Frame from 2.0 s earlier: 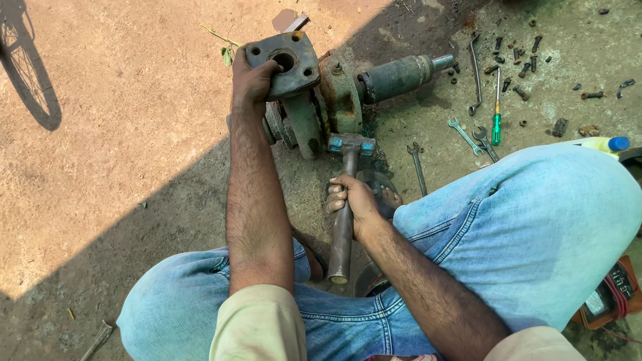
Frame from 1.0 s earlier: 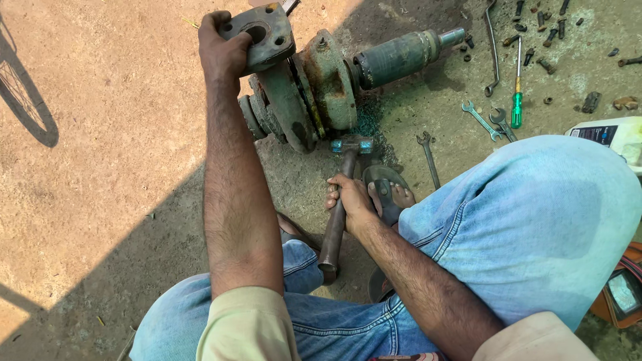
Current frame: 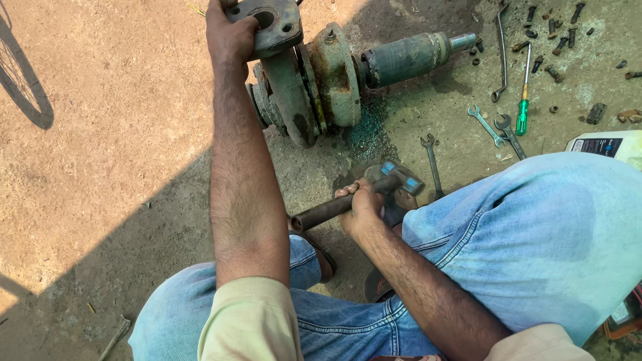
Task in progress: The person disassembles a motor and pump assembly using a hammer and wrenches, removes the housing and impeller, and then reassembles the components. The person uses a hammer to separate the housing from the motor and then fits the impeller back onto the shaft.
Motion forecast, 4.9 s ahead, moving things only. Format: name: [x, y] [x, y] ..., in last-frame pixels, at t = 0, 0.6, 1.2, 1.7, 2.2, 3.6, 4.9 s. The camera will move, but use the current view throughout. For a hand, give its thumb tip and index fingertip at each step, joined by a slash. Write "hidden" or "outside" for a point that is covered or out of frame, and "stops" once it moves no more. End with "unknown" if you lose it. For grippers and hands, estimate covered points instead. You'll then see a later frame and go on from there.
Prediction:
metal hammer with blue-marked head: [366, 195] [346, 195] [332, 193] [349, 193] [357, 188] [365, 93] [365, 93]
pump housing with flange and strainer: [281, 78] [280, 78] [278, 80] [277, 78] [273, 78] [256, 98] [224, 111]
left hand: [253, 22]/[232, 1] [250, 21]/[226, 0] [250, 31]/[232, 5] [249, 22]/[226, 3] [246, 23]/[221, 3] [261, 86]/[223, 69] [156, 125]/[160, 147]
right hand: [359, 176]/[360, 180] [340, 177]/[343, 181] [327, 180]/[330, 184] [342, 178]/[343, 183] [353, 173]/[354, 178] [279, 82]/[233, 42] [244, 109]/[220, 87]

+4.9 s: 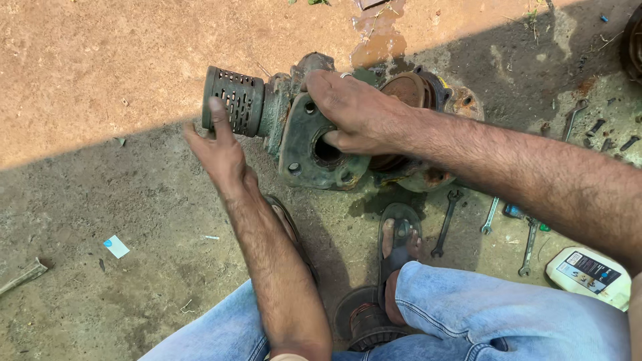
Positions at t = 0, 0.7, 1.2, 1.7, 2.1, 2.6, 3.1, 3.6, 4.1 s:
pump housing with flange and strainer: [306, 125] [274, 141] [241, 146] [229, 143] [229, 139] [235, 124] [240, 116] [189, 127] [146, 162]
rotor shaft with impeller and bracket: [426, 115] [435, 121] [441, 120] [452, 100] [449, 102] [455, 108] [453, 95] [446, 105] [445, 103]
left hand: [212, 104]/[187, 110] [247, 81]/[237, 103] [156, 96]/[183, 123] [131, 106]/[165, 132] [131, 89]/[147, 103] [194, 65]/[171, 73] [214, 113]/[181, 63] [106, 155]/[76, 114] [90, 244]/[64, 214]
right hand: [331, 134]/[316, 97] [421, 68]/[418, 53] [421, 101]/[413, 63] [427, 74]/[426, 42] [424, 77]/[428, 43] [428, 78]/[428, 45] [439, 65]/[443, 37] [427, 71]/[434, 48] [433, 69]/[436, 45]

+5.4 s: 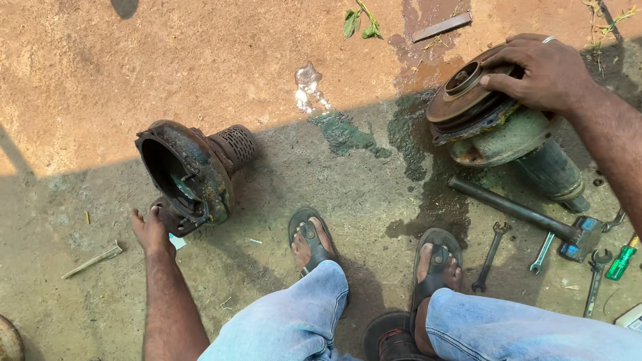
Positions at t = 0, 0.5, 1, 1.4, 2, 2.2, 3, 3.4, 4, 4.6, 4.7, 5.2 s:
pump housing with flange and strainer: [191, 172] [191, 175] [199, 174] [210, 158] stops
rotor shaft with impeller and bracket: [504, 128] [495, 131] [499, 135] [511, 128] [490, 122] [507, 125] [474, 107] [450, 106] [440, 117] [437, 113] [439, 111] [445, 111]
left hand: [155, 207]/[137, 205] [223, 179]/[164, 165] [218, 179]/[166, 166] [199, 170]/[156, 157] [213, 124]/[188, 99] [206, 133]/[193, 116] [185, 136]/[169, 126] [201, 132]/[185, 118] [396, 112]/[382, 94] [445, 89]/[429, 63] [446, 87]/[429, 62] [449, 86]/[432, 61]
right hand: [483, 84]/[493, 62] [480, 89]/[493, 72] [498, 76]/[524, 46] [574, 67]/[585, 69] [543, 96]/[524, 105] [553, 103]/[537, 116] [479, 86]/[480, 103] [416, 117]/[449, 115] [389, 155]/[398, 155] [457, 164]/[481, 127] [453, 163]/[481, 123] [459, 158]/[482, 118]

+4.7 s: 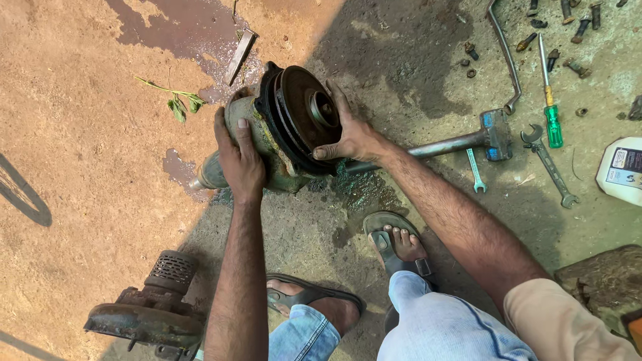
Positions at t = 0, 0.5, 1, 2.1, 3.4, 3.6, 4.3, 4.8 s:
left hand: [241, 124]/[221, 109] [243, 120]/[223, 106] [244, 129]/[222, 113] [246, 140]/[223, 123] [241, 140]/[218, 124] stops
right hand: [322, 156]/[334, 84] [314, 157]/[327, 84] [330, 130]/[332, 87] [330, 123]/[332, 120] [303, 175]/[311, 99] [301, 174]/[311, 100] [320, 149]/[311, 104] [322, 148]/[309, 106]

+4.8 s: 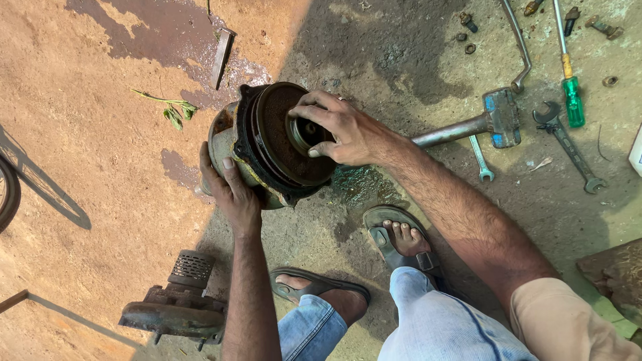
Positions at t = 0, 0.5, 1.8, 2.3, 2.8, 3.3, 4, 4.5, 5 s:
rotor shaft with impeller and bracket: [266, 148] [260, 157] [274, 83] [295, 70] [282, 87] [270, 146] stops
right hand: [311, 158]/[291, 118] [306, 158]/[288, 114] [323, 100]/[320, 87] [338, 93]/[337, 88] [328, 114]/[323, 99] [339, 126]/[330, 107] [331, 133]/[330, 125] [330, 136]/[330, 124] [329, 138]/[324, 122]

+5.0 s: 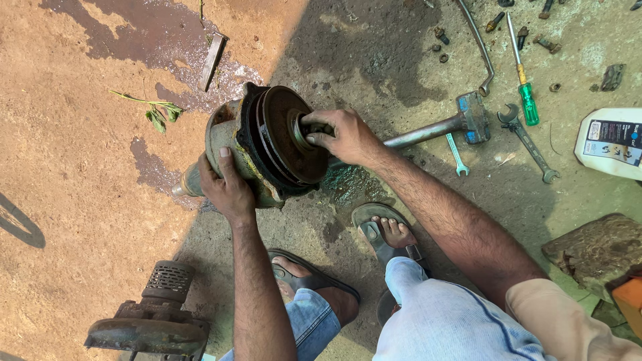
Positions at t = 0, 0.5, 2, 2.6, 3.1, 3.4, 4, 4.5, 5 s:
left hand: [222, 152]/[222, 150] [222, 152]/[222, 149] [220, 151]/[221, 149] [225, 149]/[225, 146] [210, 155]/[217, 160] [211, 158]/[217, 157] [211, 156]/[218, 168] [211, 154]/[217, 167] [210, 155]/[215, 162]
right hand: [308, 139]/[303, 123] [314, 127]/[316, 129] [309, 137]/[308, 123] [311, 138]/[312, 127] [306, 141]/[317, 135] [309, 144]/[304, 127] [311, 146]/[304, 128] [303, 144]/[307, 131] [314, 127]/[313, 120]

